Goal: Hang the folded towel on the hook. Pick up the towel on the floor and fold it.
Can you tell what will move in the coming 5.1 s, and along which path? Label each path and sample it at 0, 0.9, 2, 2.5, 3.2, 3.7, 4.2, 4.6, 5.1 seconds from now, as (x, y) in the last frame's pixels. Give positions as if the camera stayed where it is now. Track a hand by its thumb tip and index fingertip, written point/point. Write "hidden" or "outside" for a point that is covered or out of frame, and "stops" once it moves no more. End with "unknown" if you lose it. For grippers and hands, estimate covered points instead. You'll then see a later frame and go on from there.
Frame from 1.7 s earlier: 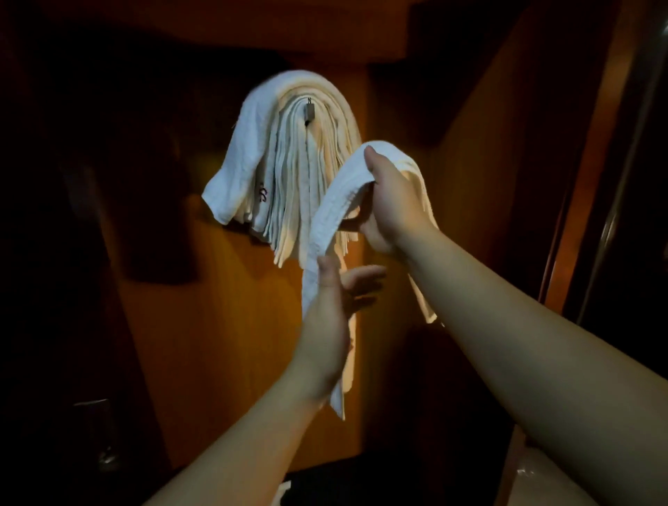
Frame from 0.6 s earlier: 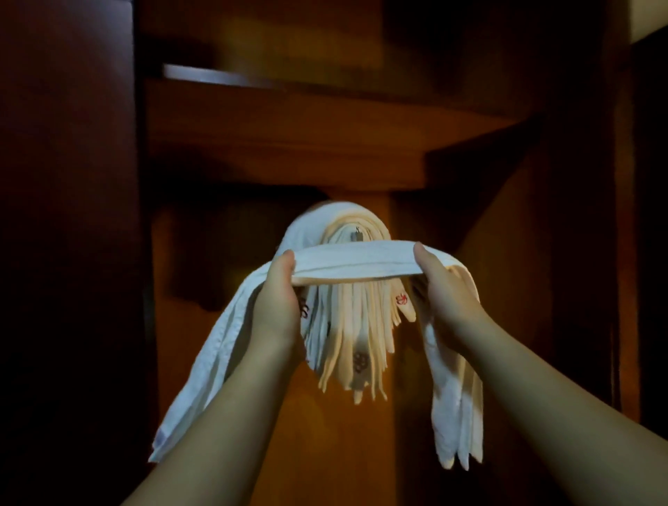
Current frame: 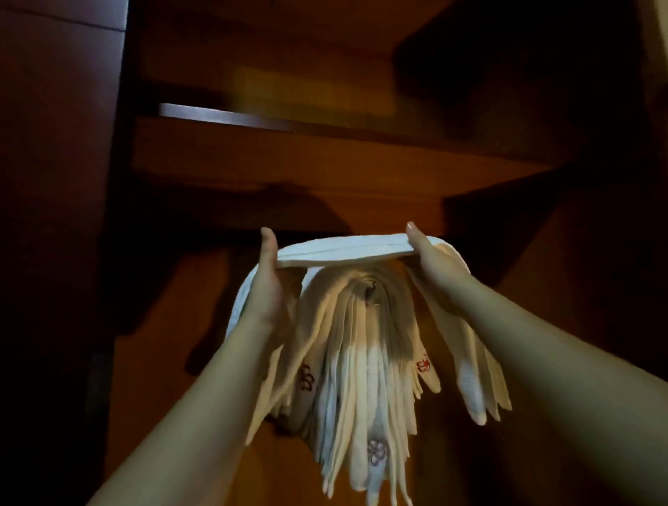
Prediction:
white hand towel: (347, 248) (338, 244) (343, 250) (333, 257) hidden hidden hidden hidden hidden
left hand: (270, 228)/(327, 247) (300, 228)/(310, 245) unknown
right hand: (403, 223)/(401, 252) (376, 227)/(368, 244) (411, 289)/(398, 314) (426, 391)/(427, 385) unknown

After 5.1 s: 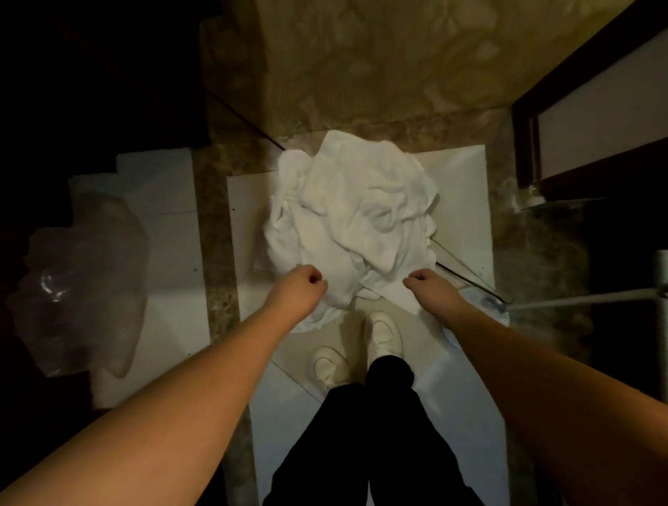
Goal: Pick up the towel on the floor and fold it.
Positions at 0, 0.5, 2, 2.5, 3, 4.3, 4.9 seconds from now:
white towel with red logo: (367, 200) (370, 203) (317, 243) (53, 347) hidden hidden hidden
left hand: (323, 283)/(320, 285) (363, 267)/(356, 250) (275, 184)/(298, 185) unknown
right hand: (405, 280)/(406, 282) (380, 250)/(378, 258) (340, 211)/(359, 148) unknown

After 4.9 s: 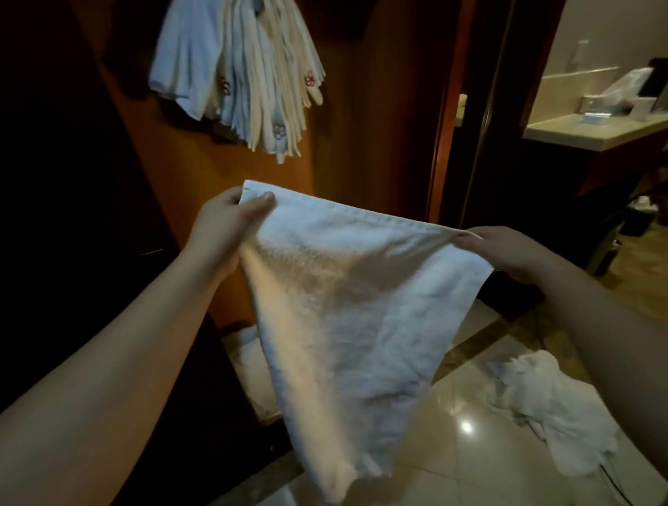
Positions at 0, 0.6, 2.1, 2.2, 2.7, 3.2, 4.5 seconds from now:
white towel with red logo: (350, 318) (237, 375) (190, 426) (202, 423) (203, 399) (227, 385) (257, 413)
left hand: (271, 197)/(274, 198) (207, 233)/(235, 245) (182, 239)/(208, 211) (172, 231)/(203, 211) (121, 232)/(150, 231) (132, 248)/(158, 239) (184, 296)/(209, 290)
right hand: (451, 231)/(446, 241) (304, 301)/(272, 288) (177, 223)/(187, 239) (183, 240)/(199, 247) (306, 260)/(329, 255) (323, 229)/(314, 233) (337, 284)/(325, 284)

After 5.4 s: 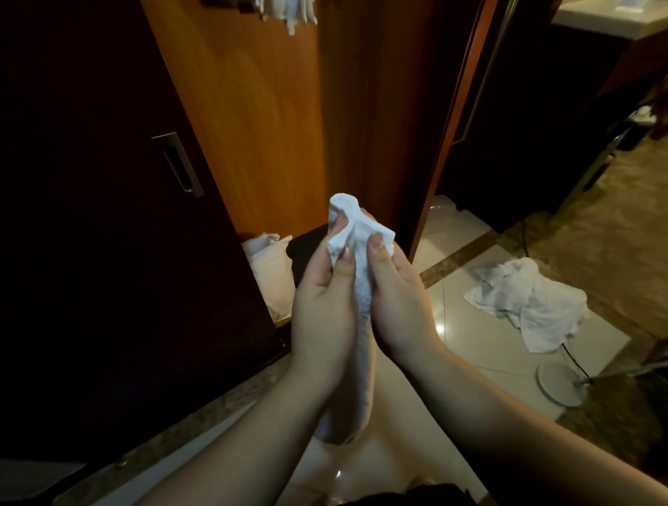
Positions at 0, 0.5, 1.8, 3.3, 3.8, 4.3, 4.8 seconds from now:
white towel with red logo: (361, 318) (369, 294) (349, 275) (368, 214) (360, 210) (340, 238) (339, 238)
left hand: (350, 252)/(351, 218) (358, 236)/(389, 214) (346, 133)/(358, 140) outside/(317, 17) outside/(326, 4) (343, 41)/(334, 53) (316, 51)/(310, 64)
right hand: (368, 237)/(346, 222) (379, 221)/(367, 200) (359, 274)/(351, 256) (378, 204)/(378, 194) (371, 216)/(358, 216) (352, 276)/(338, 268) (343, 271)/(338, 271)

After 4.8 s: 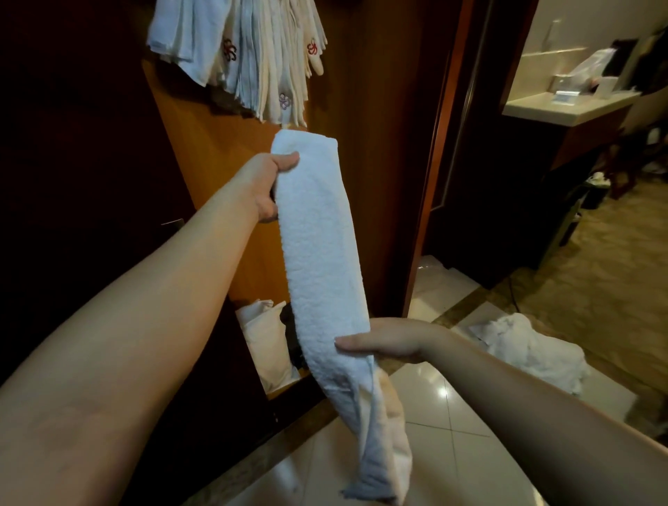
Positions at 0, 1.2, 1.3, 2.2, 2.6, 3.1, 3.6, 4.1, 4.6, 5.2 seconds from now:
white towel with red logo: (329, 313) (353, 244) (356, 245) (343, 255) (348, 233) (375, 213) (388, 207) (364, 221) (348, 244) (350, 262)
left hand: (305, 163)/(300, 170) (329, 229)/(327, 236) (338, 233)/(335, 239) (342, 286)/(342, 292) (322, 298)/(316, 303) (281, 295)/(283, 288) (261, 264)/(260, 254) (180, 274)/(173, 266) (169, 279)/(170, 264) (173, 321)/(157, 328)
right hand: (333, 344)/(329, 343) (393, 209)/(343, 227) (386, 219)/(341, 231) (366, 225)/(340, 239) (355, 209)/(363, 230) (399, 191)/(391, 203) (436, 179)/(431, 194) (442, 189)/(430, 192) (429, 228)/(418, 221) (424, 233)/(406, 234)

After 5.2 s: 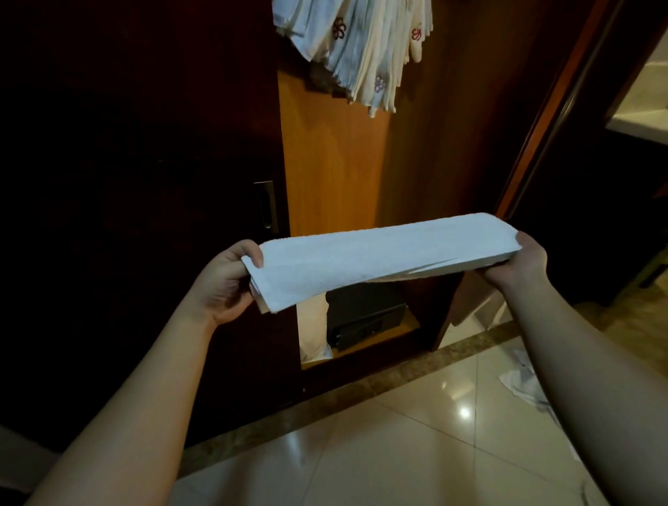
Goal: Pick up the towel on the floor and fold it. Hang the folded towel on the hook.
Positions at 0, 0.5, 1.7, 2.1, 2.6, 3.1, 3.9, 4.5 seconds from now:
white towel with red logo: (433, 245) (445, 236) (462, 176) (443, 129) (456, 123) (454, 85) outside outside
left hand: (268, 264)/(260, 265) (267, 252)/(282, 249) (343, 301)/(348, 304) (445, 223)/(460, 223) (376, 145)/(387, 157) (366, 70)/(379, 84) outside outside
right hand: (510, 233)/(488, 231) (527, 223)/(499, 224) (515, 156)/(473, 162) (492, 88)/(447, 115) (537, 86)/(517, 107) (555, 76)/(540, 104) outside outside

